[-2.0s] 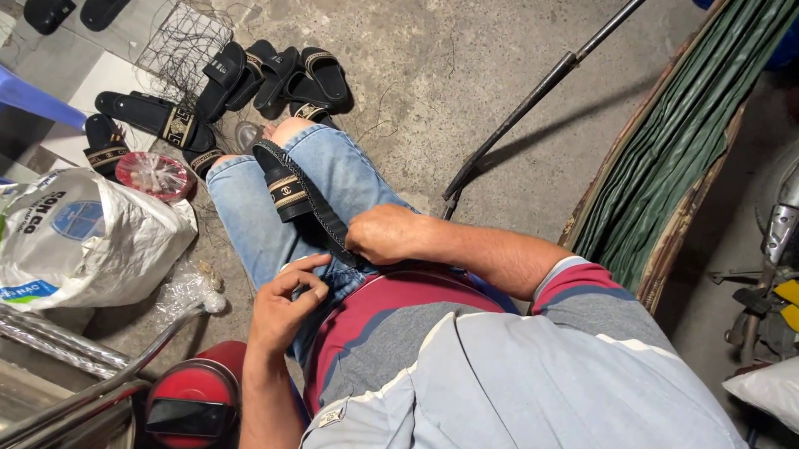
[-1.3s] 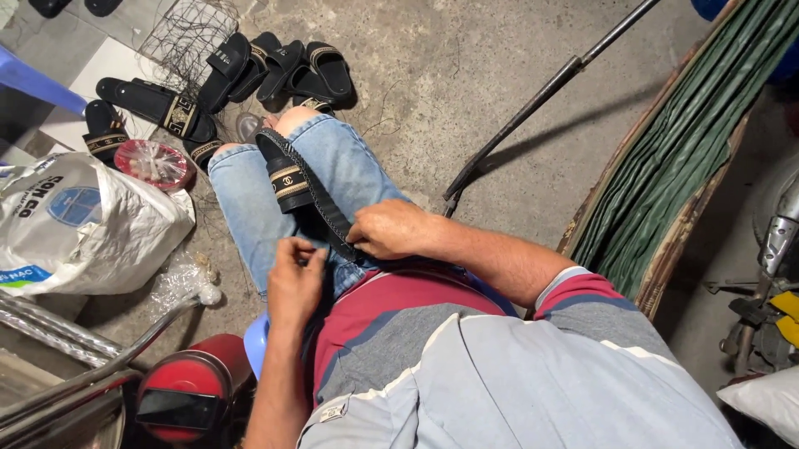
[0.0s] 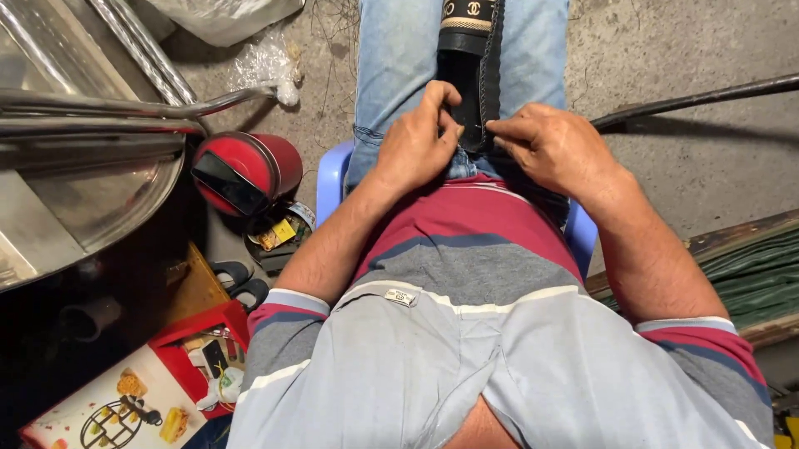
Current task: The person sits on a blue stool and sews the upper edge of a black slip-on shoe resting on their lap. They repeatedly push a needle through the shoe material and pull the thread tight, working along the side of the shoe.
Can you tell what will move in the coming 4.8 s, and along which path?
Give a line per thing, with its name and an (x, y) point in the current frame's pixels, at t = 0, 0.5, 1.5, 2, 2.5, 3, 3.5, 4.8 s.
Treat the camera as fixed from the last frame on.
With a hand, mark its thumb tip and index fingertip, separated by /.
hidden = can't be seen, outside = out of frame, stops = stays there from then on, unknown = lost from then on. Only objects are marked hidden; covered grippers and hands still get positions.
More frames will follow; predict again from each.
sewing awl with brass-colored handle: (496, 135) (579, 116) (477, 137) (779, 23) (517, 120) (531, 125) (505, 110) hidden
thin black sewing thread: (468, 132) (530, 115) (455, 136) hidden hidden hidden hidden (376, 132)
left hand: (457, 129)/(452, 103) (471, 129)/(495, 107) (450, 141)/(456, 117) (453, 146)/(460, 133) (447, 159)/(455, 161) (466, 145)/(473, 120) (459, 141)/(462, 139) (477, 140)/(479, 135)
right hand: (500, 142)/(488, 124) (585, 137)/(564, 111) (469, 143)/(464, 131) (761, 21)/(720, 23) (498, 122)/(507, 118) (503, 129)/(500, 124) (502, 124)/(488, 107) (509, 134)/(489, 127)

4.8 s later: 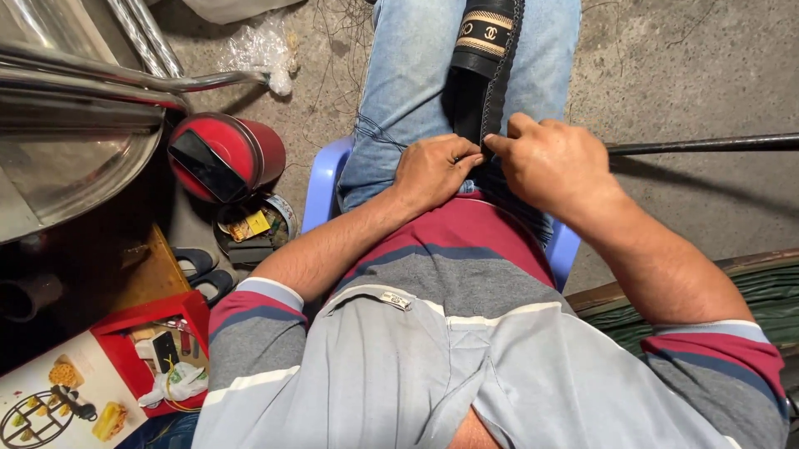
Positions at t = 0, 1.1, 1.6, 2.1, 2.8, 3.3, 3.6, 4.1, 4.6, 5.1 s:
sewing awl with brass-colored handle: hidden hidden (543, 135) (519, 152) (518, 146) (517, 141) (522, 145) (544, 124) (507, 144) (506, 144)
thin black sewing thread: (381, 135) hidden (503, 134) hidden hidden (433, 140) hidden hidden hidden (377, 138)
left hand: (478, 156)/(480, 152) (470, 154)/(500, 126) (471, 154)/(497, 119) (452, 159)/(465, 122) (452, 153)/(458, 152) (430, 158)/(441, 172) (471, 157)/(476, 130) (444, 117)/(446, 127) (476, 152)/(475, 113) (479, 149)/(474, 142)
right hand: (512, 156)/(492, 146) (504, 169)/(491, 150) (514, 145)/(516, 136) (486, 158)/(477, 151) (743, 45)/(720, 37) (502, 147)/(504, 144) (502, 144)/(503, 144) (529, 128)/(524, 122) (513, 152)/(500, 140) (515, 148)/(499, 138)

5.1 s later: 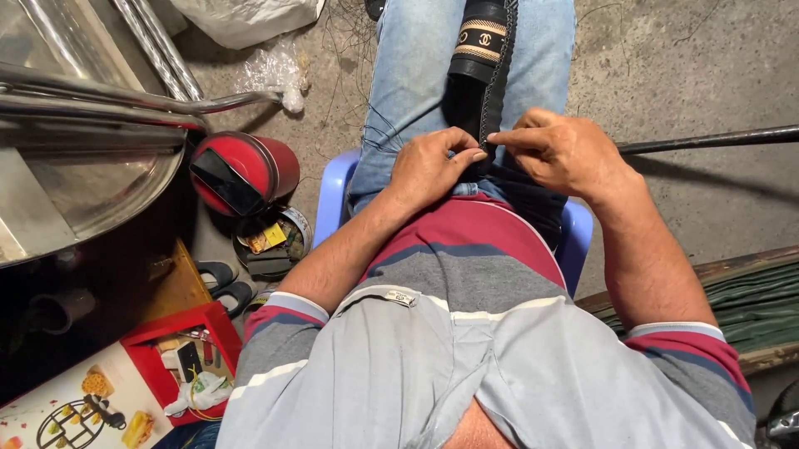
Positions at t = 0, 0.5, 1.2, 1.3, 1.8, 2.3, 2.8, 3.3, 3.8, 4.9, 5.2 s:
sewing awl with brass-colored handle: (506, 147) (504, 146) (501, 145) (501, 145) (550, 137) (527, 144) (514, 158) (487, 146) (764, 44) (531, 132) (523, 135)
thin black sewing thread: (381, 147) (390, 145) (381, 129) (383, 131) (517, 137) (499, 138) (481, 140) (463, 141) hidden hidden hidden
left hand: (480, 153)/(475, 146) (489, 152)/(490, 149) (487, 144)/(496, 135) (475, 140)/(484, 119) (470, 139)/(501, 121) (490, 148)/(499, 130) (474, 146)/(475, 123) (460, 142)/(456, 119) (448, 153)/(456, 142) (467, 144)/(481, 126) (487, 161)/(492, 142)
right hand: (515, 150)/(498, 141) (513, 148)/(507, 145) (506, 150)/(501, 142) (505, 150)/(498, 143) (541, 155)/(528, 129) (511, 156)/(513, 148) (489, 161)/(489, 152) (475, 153)/(472, 142) (739, 24)/(723, 22) (504, 145)/(503, 139) (502, 145)/(506, 134)

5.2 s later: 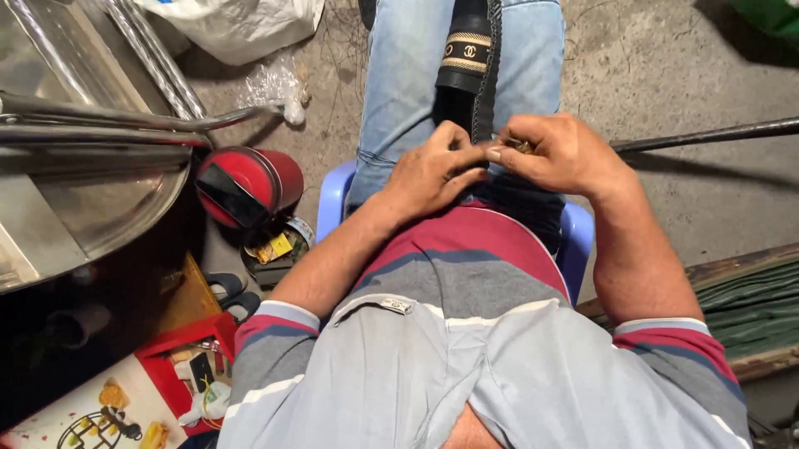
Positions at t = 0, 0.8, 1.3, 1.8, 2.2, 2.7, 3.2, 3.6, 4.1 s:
sewing awl with brass-colored handle: (516, 146) (505, 150) (498, 150) (491, 151) (501, 150) (513, 148) (525, 147) (511, 169) (486, 143)
left hand: (482, 172)/(485, 153) (477, 163)/(471, 152) (482, 161)/(484, 154) (481, 161)/(485, 155) (475, 156)/(479, 148) (473, 150)/(496, 124) (467, 158)/(489, 125) (462, 181)/(480, 142) (481, 172)/(463, 116)
right hand: (495, 156)/(499, 145) (508, 155)/(495, 146) (509, 159)/(504, 158) (505, 156)/(499, 150) (501, 159)/(492, 151) (552, 154)/(525, 138) (497, 162)/(497, 151) (482, 173)/(476, 171) (467, 152)/(466, 147)

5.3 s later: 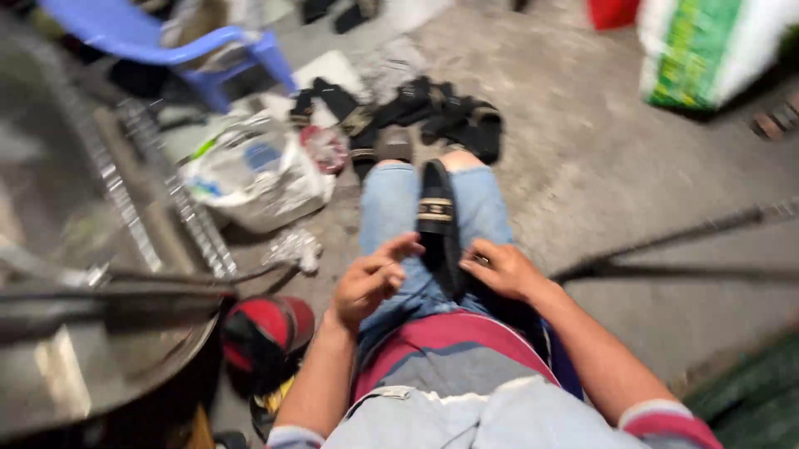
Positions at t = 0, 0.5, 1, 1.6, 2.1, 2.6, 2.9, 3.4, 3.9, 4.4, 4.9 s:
thin black sewing thread: hidden hidden hidden hidden hidden (399, 263) (370, 271) (370, 276) (369, 281) hidden hidden
left hand: (404, 274)/(410, 280) (436, 272)/(445, 258) (438, 276)/(446, 261) (447, 290)/(449, 278) (415, 279)/(419, 279) (371, 255)/(371, 240) (448, 274)/(443, 266) (447, 276)/(447, 273) (444, 280)/(445, 277) (441, 272)/(448, 264) (438, 274)/(455, 250)
right hand: (461, 266)/(465, 261) (461, 269)/(463, 271) (461, 270)/(468, 268) (444, 287)/(456, 278) (475, 243)/(470, 240) (473, 272)/(456, 260) (474, 273)/(461, 265) (464, 274)/(460, 273) (463, 273)/(454, 269) (460, 277)/(451, 268) (478, 281)/(459, 269)

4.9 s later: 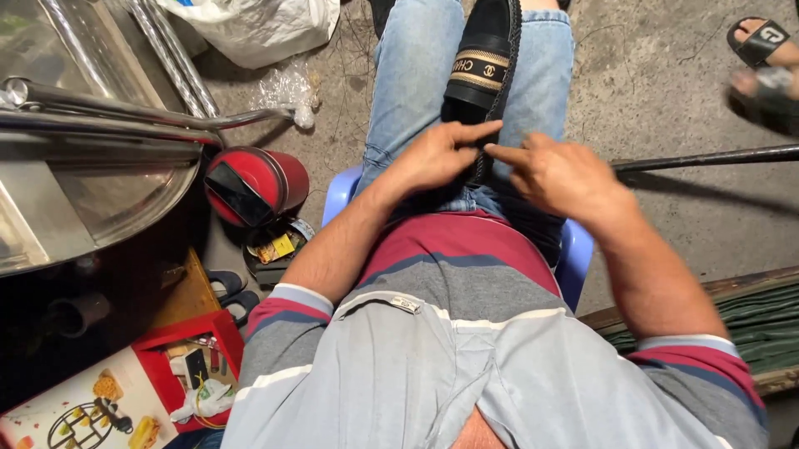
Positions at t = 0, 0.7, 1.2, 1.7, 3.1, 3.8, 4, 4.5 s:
sewing awl with brass-colored handle: hidden (581, 127) (545, 147) (551, 142) (750, 94) (532, 148) (535, 148) (531, 154)
thin black sewing thread: hidden (525, 133) (510, 155) (510, 146) hidden (472, 185) (460, 133) hidden
left hand: (471, 156)/(501, 130) (486, 162)/(499, 128) (497, 154)/(503, 140) (494, 146)/(496, 137) (466, 163)/(471, 155) (461, 178)/(475, 183) (469, 160)/(475, 139) (480, 169)/(497, 128)
right hand: (520, 175)/(499, 154) (548, 115)/(546, 112) (521, 157)/(522, 124) (521, 149)/(527, 120) (734, 88)/(715, 72) (510, 149)/(511, 145) (510, 151)/(508, 146) (508, 157)/(508, 151)

